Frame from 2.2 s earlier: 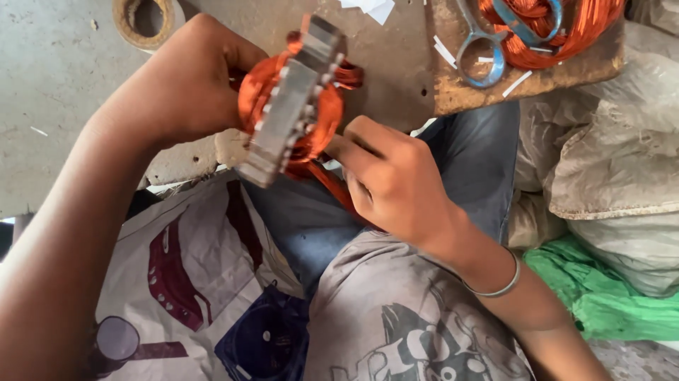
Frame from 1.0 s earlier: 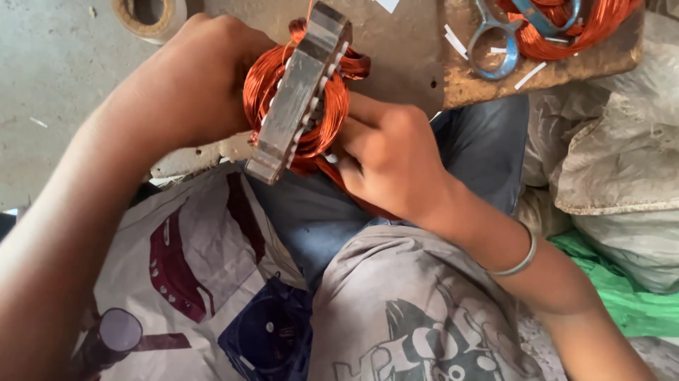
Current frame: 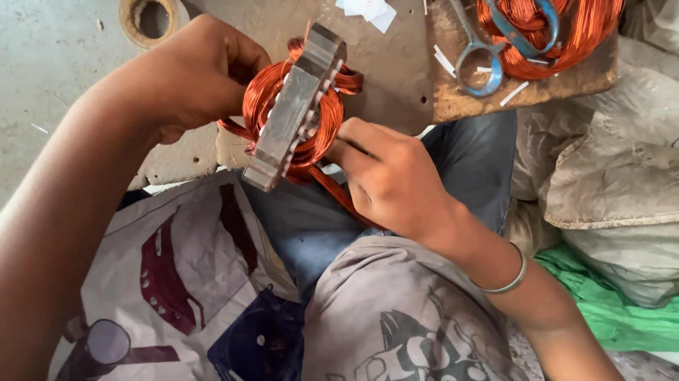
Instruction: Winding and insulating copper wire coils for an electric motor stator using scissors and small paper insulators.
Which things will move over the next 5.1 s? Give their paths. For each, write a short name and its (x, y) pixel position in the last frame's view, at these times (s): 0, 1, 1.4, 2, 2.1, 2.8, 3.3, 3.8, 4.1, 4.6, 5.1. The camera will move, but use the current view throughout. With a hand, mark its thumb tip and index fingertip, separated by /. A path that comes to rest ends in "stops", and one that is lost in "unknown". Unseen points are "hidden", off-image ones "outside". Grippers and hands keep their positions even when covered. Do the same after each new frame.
metal stator with copper coils: (294, 107) (299, 98) (299, 98) (299, 98) (299, 98) (307, 111) (303, 105) stops
small white paper insulator: hidden (381, 12) (410, 72) (409, 250) (407, 255) hidden hidden hidden hidden hidden hidden
left hand: (276, 105)/(274, 93) (257, 67)/(251, 48) (173, 132)/(147, 135) (399, 248)/(395, 235) (405, 261)/(395, 236) (234, 93)/(233, 82) (265, 102)/(280, 85) (268, 103)/(276, 79) (269, 101)/(277, 75) (276, 102)/(278, 81) (281, 96)/(281, 78)
right hand: (350, 164)/(323, 146) (432, 66)/(400, 30) (427, 114)/(406, 70) (432, 246)/(432, 239) (432, 244)/(427, 237) (354, 141)/(356, 128) (340, 146)/(331, 122) (322, 145)/(317, 120) (336, 146)/(323, 124) (347, 147)/(333, 124) (340, 148)/(329, 128)

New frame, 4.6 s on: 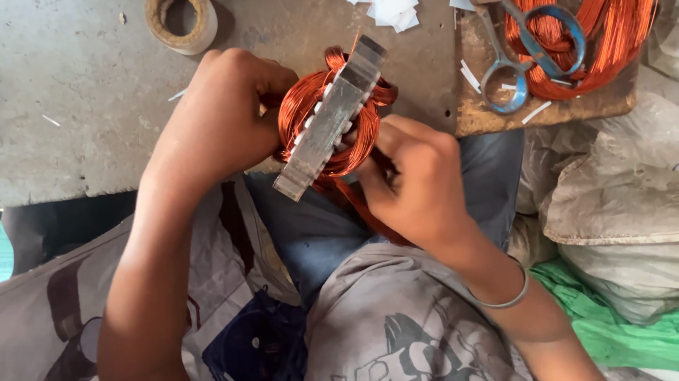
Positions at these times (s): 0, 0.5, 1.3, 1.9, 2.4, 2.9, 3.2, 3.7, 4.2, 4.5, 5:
metal stator with copper coils: (330, 116) (329, 116) (321, 114) (317, 109) (317, 113) (315, 110) (335, 118) (326, 80) (343, 63) (357, 68) (336, 123)
left hand: (300, 113)/(304, 93) (306, 108)/(306, 90) (299, 107)/(300, 89) (292, 109)/(300, 89) (297, 109)/(295, 91) (292, 111)/(299, 89) (315, 60)/(323, 17) (324, 52)/(296, 15) (367, 23)/(351, 5) (394, 18)/(356, 10) (269, 151)/(238, 73)
right hand: (367, 161)/(357, 139) (360, 161)/(352, 141) (370, 178)/(355, 161) (376, 145)/(353, 139) (371, 143)/(342, 139) (365, 179)/(346, 159) (424, 207)/(419, 170) (447, 195)/(402, 160) (486, 215)/(456, 225) (476, 240)/(451, 255) (527, 221)/(494, 223)

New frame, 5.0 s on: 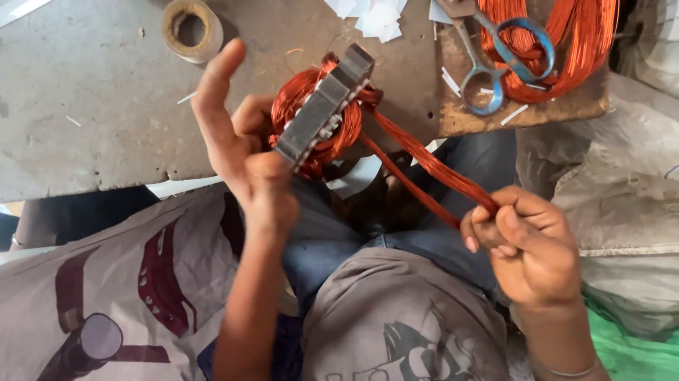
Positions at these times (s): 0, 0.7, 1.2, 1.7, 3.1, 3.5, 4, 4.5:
metal stator with copper coils: (324, 108) (327, 110) (320, 109) (326, 105) (317, 121) (320, 116) (323, 111) (336, 122)
left hand: (262, 130)/(237, 61) (345, 81)/(362, 44) (392, 212)/(402, 186) (339, 204)/(252, 96) (435, 222)/(403, 195) (394, 178)/(385, 161) (307, 174)/(268, 136) (325, 104)/(325, 102)
right hand: (514, 212)/(484, 216) (519, 205)/(506, 210) (449, 245)/(449, 229) (460, 246)/(465, 225) (481, 205)/(470, 180) (426, 176)/(412, 141) (427, 125)/(406, 108) (393, 116)/(389, 101)

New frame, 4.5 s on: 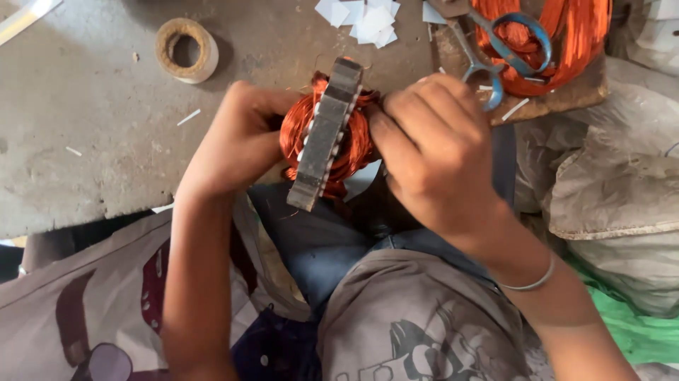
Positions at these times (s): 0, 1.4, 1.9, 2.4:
metal stator with copper coils: (325, 134) (298, 123) (312, 130) (326, 132)
left hand: (313, 115)/(313, 114) (305, 127)/(316, 122) (286, 108)/(289, 84) (329, 134)/(339, 106)
right hand: (380, 125)/(375, 112) (392, 158)/(364, 130) (395, 148)/(363, 136) (395, 149)/(368, 136)

